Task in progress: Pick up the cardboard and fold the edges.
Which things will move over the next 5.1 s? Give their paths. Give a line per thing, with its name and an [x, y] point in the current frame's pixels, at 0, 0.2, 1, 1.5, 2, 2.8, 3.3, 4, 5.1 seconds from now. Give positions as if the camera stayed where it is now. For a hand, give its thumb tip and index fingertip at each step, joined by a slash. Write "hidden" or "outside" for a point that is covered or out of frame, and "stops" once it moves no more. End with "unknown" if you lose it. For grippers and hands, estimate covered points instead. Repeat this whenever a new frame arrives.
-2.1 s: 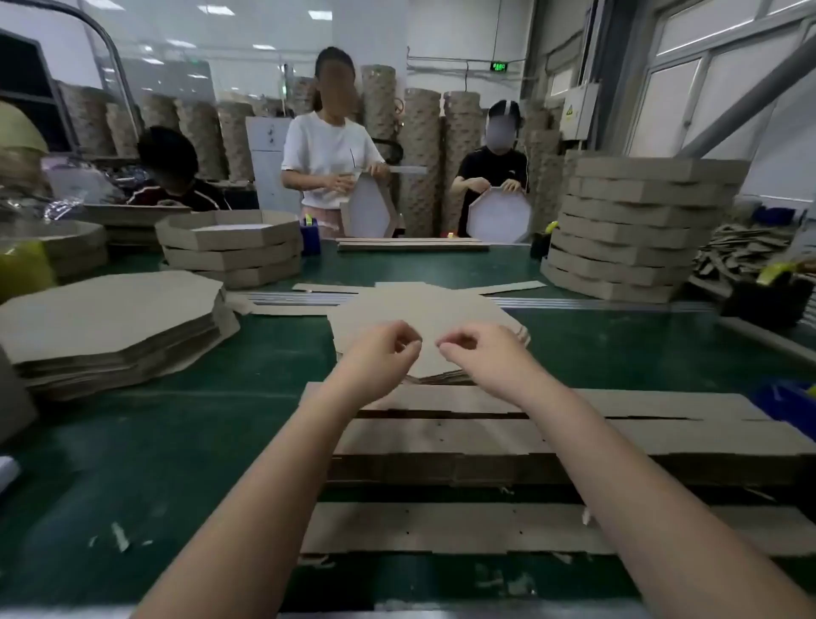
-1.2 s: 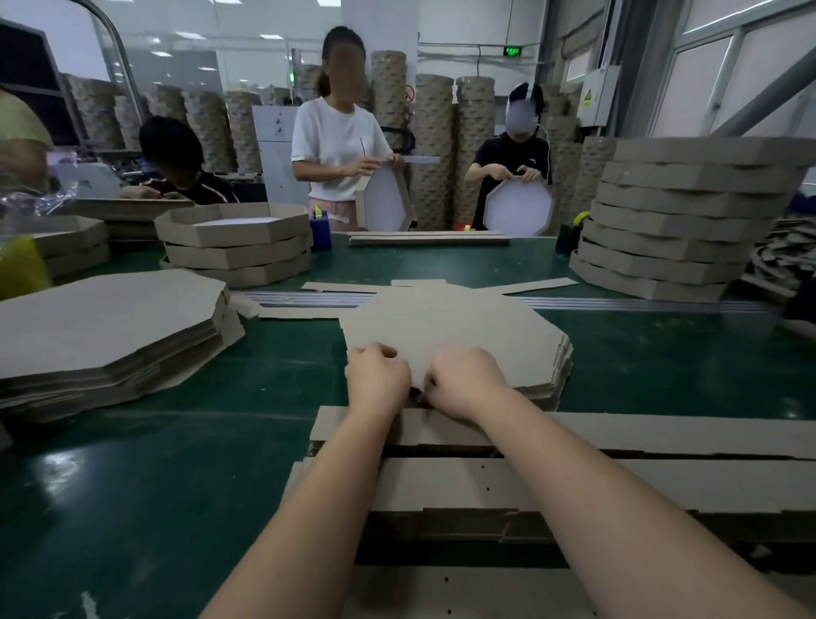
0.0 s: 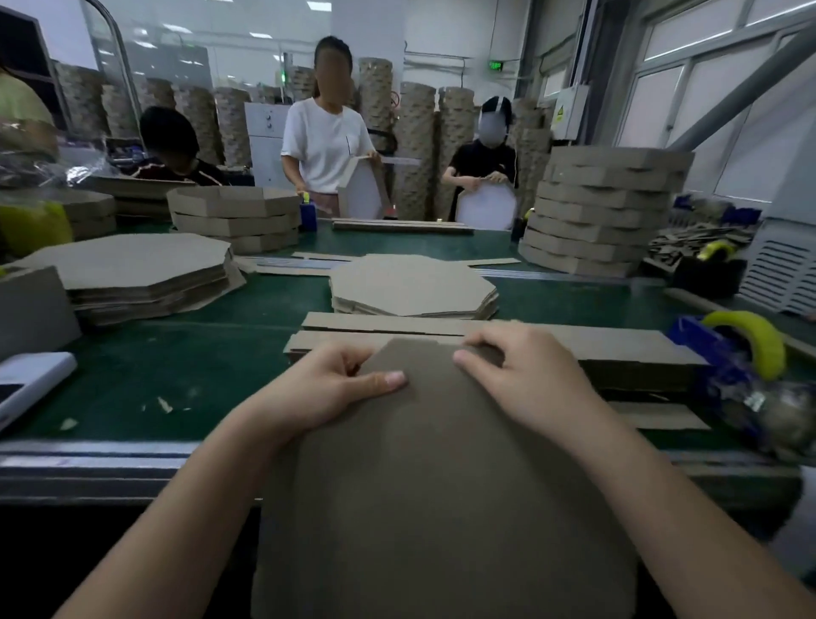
octagonal cardboard sheet: [444, 498] [427, 504] [395, 497] [400, 502] [408, 499] [408, 499] [408, 499] [407, 508] [428, 509]
long creased cardboard strip: [561, 350] [561, 350] [561, 350] [500, 345] [439, 317] [511, 296] [526, 340] [462, 354] [449, 375]
left hand: [405, 373]/[412, 386] [406, 392]/[402, 401] [369, 379]/[356, 392] [377, 355]/[374, 333] [390, 325]/[391, 305] [423, 320]/[416, 279] [469, 358]/[461, 321] [405, 408]/[395, 346] [420, 425]/[396, 319]
right hand: [454, 349]/[454, 352] [447, 369]/[446, 373] [401, 378]/[403, 379] [415, 380]/[412, 384] [426, 343]/[438, 299] [548, 308]/[544, 255] [582, 428]/[564, 350] [490, 370]/[485, 345] [496, 399]/[478, 364]

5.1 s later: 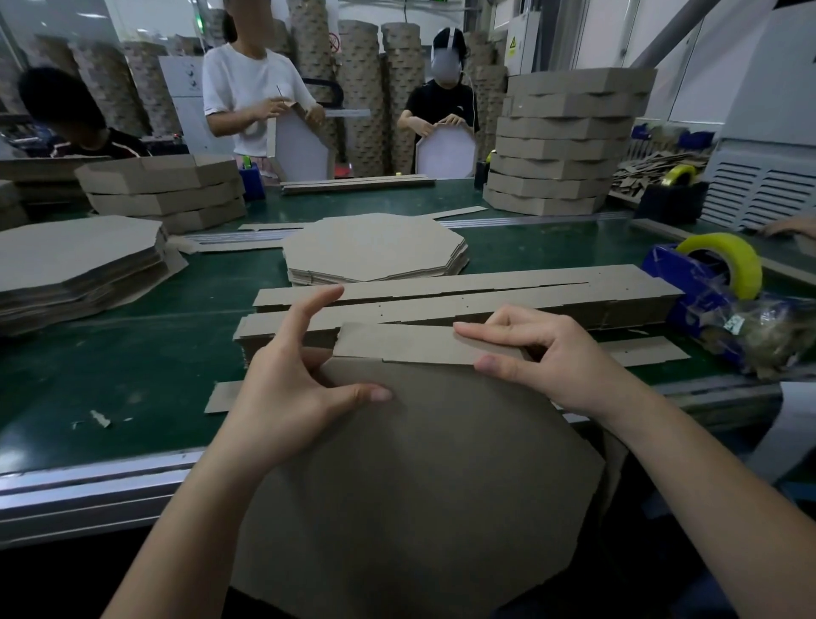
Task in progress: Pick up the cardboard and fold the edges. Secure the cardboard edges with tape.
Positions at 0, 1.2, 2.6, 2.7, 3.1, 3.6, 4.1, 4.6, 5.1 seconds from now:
octagonal cardboard sheet: [414, 491] [410, 511] [522, 499] [525, 495] [513, 485] [531, 483] [592, 484] stops
long creased cardboard strip: [421, 343] [439, 363] [610, 361] [611, 361] [588, 354] [611, 355] [685, 365] [679, 357] [679, 360]
left hand: [392, 406]/[351, 286] [413, 378]/[430, 348] [572, 366]/[605, 348] [573, 365]/[606, 346] [549, 358]/[578, 341] [580, 353]/[602, 346] [642, 371]/[683, 362] [657, 361]/[680, 349] [647, 363]/[672, 353]
right hand: [477, 363]/[452, 326] [467, 395]/[442, 341] [654, 346]/[632, 343] [689, 329]/[685, 330] [737, 318]/[809, 308] [760, 288]/[757, 305] [739, 285]/[763, 305] [742, 279]/[749, 285] [781, 322]/[794, 328]

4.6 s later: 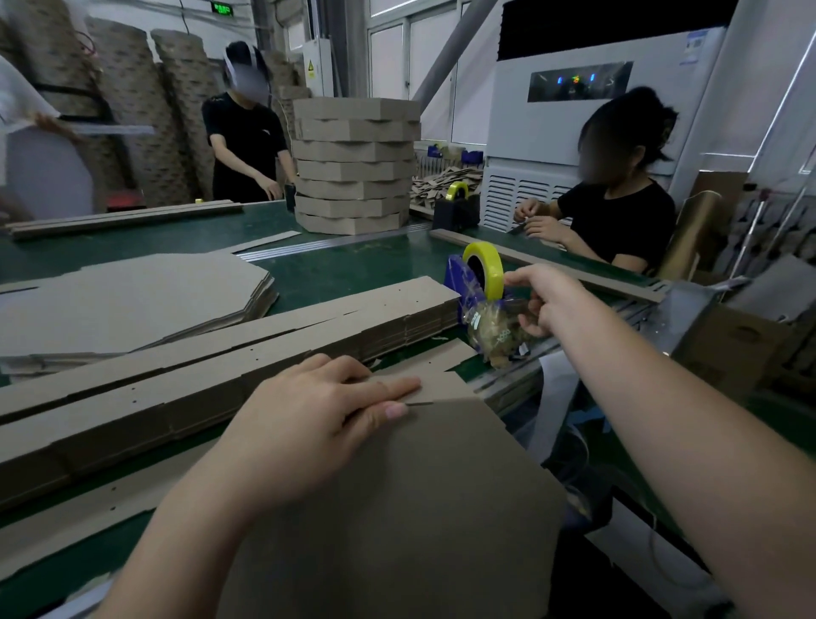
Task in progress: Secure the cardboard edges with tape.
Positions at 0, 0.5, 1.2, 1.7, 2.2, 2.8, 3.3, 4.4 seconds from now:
octagonal cardboard sheet: [395, 530] [398, 535] [384, 545] [356, 563] [356, 586] [359, 590] [364, 591] [373, 578]
long creased cardboard strip: [433, 388] [437, 388] [429, 392] [416, 399] [415, 412] [415, 413] [383, 413] [415, 427]
left hand: [409, 403]/[438, 374] [405, 405]/[435, 379] [394, 412]/[426, 385] [373, 427]/[387, 403] [373, 448]/[385, 404] [402, 425]/[376, 427] [388, 495]/[379, 378] [356, 481]/[376, 405]
right hand: [497, 281]/[503, 285] [526, 313]/[533, 318] [511, 328]/[514, 339] [389, 426]/[376, 446] [391, 425]/[378, 466] [373, 467]/[370, 516] [405, 418]/[412, 384] [477, 419]/[448, 400]

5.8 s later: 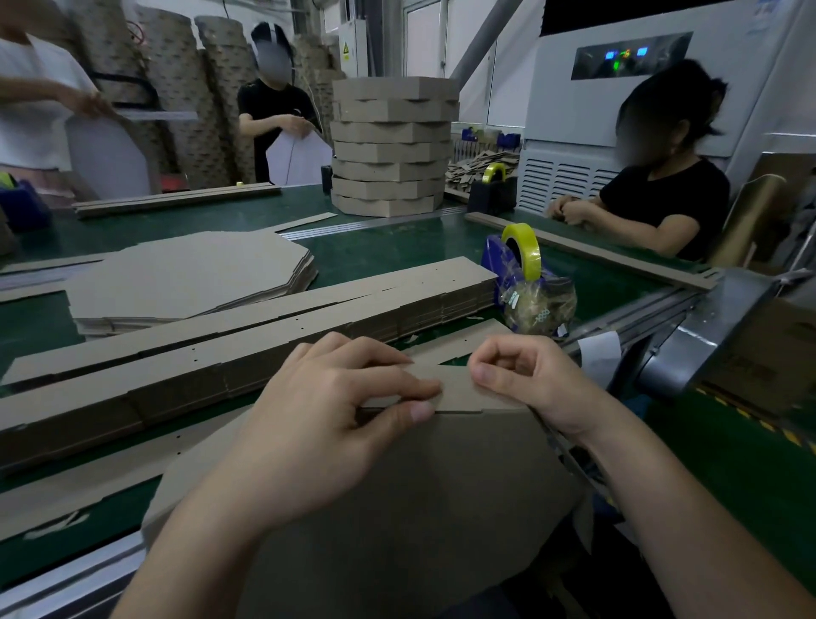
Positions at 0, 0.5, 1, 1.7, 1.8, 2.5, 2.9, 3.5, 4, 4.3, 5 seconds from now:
octagonal cardboard sheet: [389, 517] [383, 518] [374, 518] [374, 511] [376, 508] [382, 513] [378, 516] [377, 523] [371, 526] [372, 531] [362, 540]
long creased cardboard strip: [453, 389] [455, 384] [472, 383] [470, 378] [470, 377] [474, 377] [466, 370] [455, 376] [459, 381] [457, 381] [261, 404]
left hand: [434, 400]/[451, 385] [449, 410]/[473, 383] [443, 402]/[469, 376] [445, 388]/[467, 367] [448, 382]/[467, 367] [454, 388]/[463, 367] [441, 393]/[436, 382] [429, 405]/[425, 371] [435, 379]/[440, 390] [454, 399]/[420, 402] [486, 414]/[474, 351]
right hand: [467, 374]/[466, 379] [469, 366]/[461, 378] [540, 264]/[546, 276] [559, 279]/[559, 275] [563, 287]/[565, 282] [551, 306]/[550, 316] [453, 380]/[443, 393] [445, 387]/[432, 420] [427, 413]/[414, 428] [424, 420]/[411, 445] [470, 378]/[454, 376]

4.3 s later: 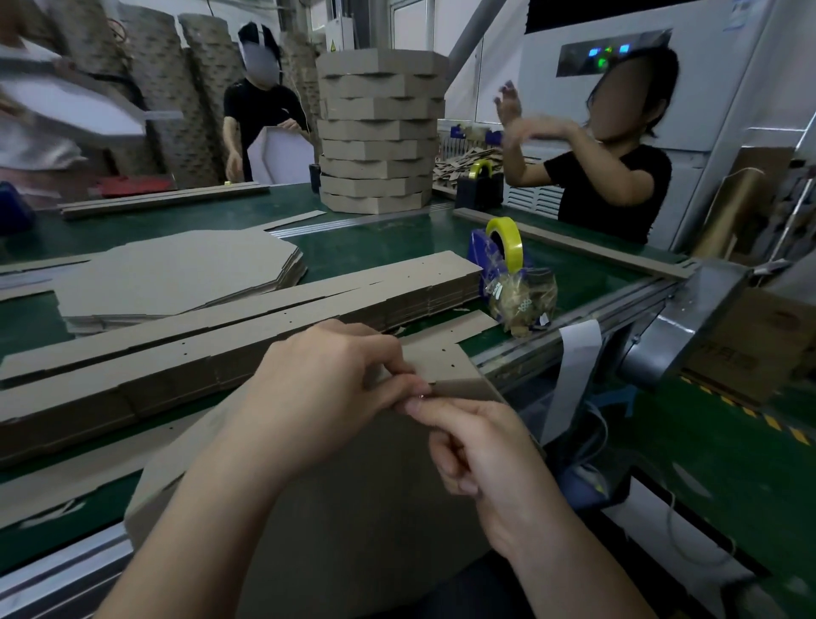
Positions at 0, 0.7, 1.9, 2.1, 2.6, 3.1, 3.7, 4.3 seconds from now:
octagonal cardboard sheet: [357, 504] [348, 513] [394, 501] [379, 507] [362, 508] [360, 508] [364, 495] [368, 491]
long creased cardboard strip: [436, 364] [249, 388] [419, 356] [410, 359] [404, 360] [436, 360] [437, 355] [443, 354]
left hand: [432, 379]/[402, 384] [460, 390]/[452, 335] [364, 387]/[389, 351] [411, 389]/[430, 356] [415, 384]/[429, 366] [412, 382]/[433, 356] [416, 376]/[431, 357] [416, 376]/[430, 355]
right hand: [406, 402]/[395, 425] [449, 361]/[435, 361] [470, 329]/[469, 333] [437, 332]/[439, 337] [426, 344]/[423, 349] [540, 250]/[538, 258] [530, 256]/[534, 256] [549, 294]/[554, 305]

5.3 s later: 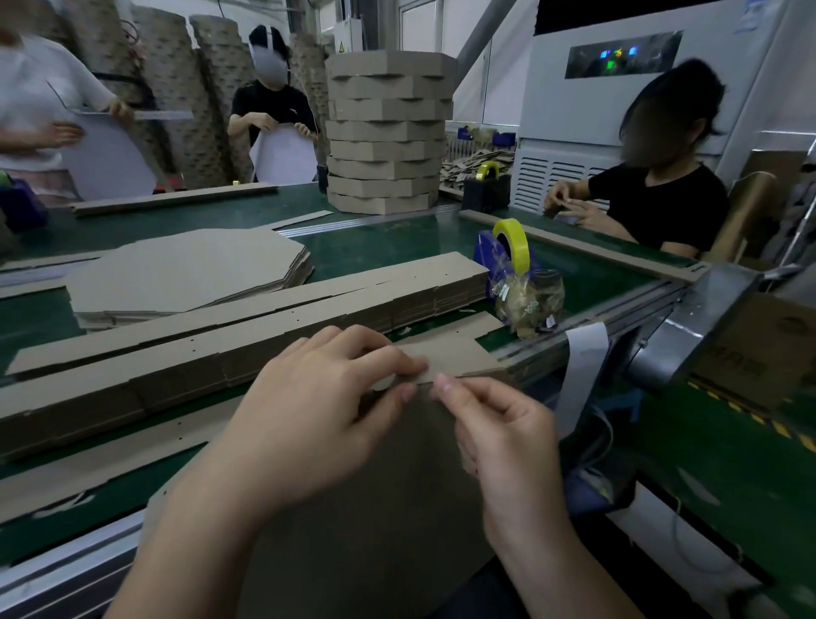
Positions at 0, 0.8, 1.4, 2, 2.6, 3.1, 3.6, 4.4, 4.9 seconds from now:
octagonal cardboard sheet: [363, 504] [364, 507] [359, 518] [381, 511] [415, 508] [378, 533] [375, 518] [379, 505] [376, 496]
long creased cardboard strip: [440, 357] [444, 361] [435, 365] [275, 397] [450, 351] [424, 380] [448, 382] [457, 372] [456, 368]
left hand: [417, 384]/[428, 373] [418, 385]/[440, 370] [436, 397]/[412, 382] [491, 368]/[470, 319] [415, 419]/[430, 361] [439, 409]/[459, 385] [450, 401]/[444, 391] [440, 393]/[442, 387] [438, 390]/[438, 389]
right hand: [437, 380]/[432, 398] [429, 403]/[423, 416] [468, 393]/[467, 416] [512, 350]/[502, 357] [522, 332]/[511, 342] [441, 364]/[435, 362] [459, 358]/[447, 359] [523, 265]/[532, 275] [532, 262]/[538, 268]

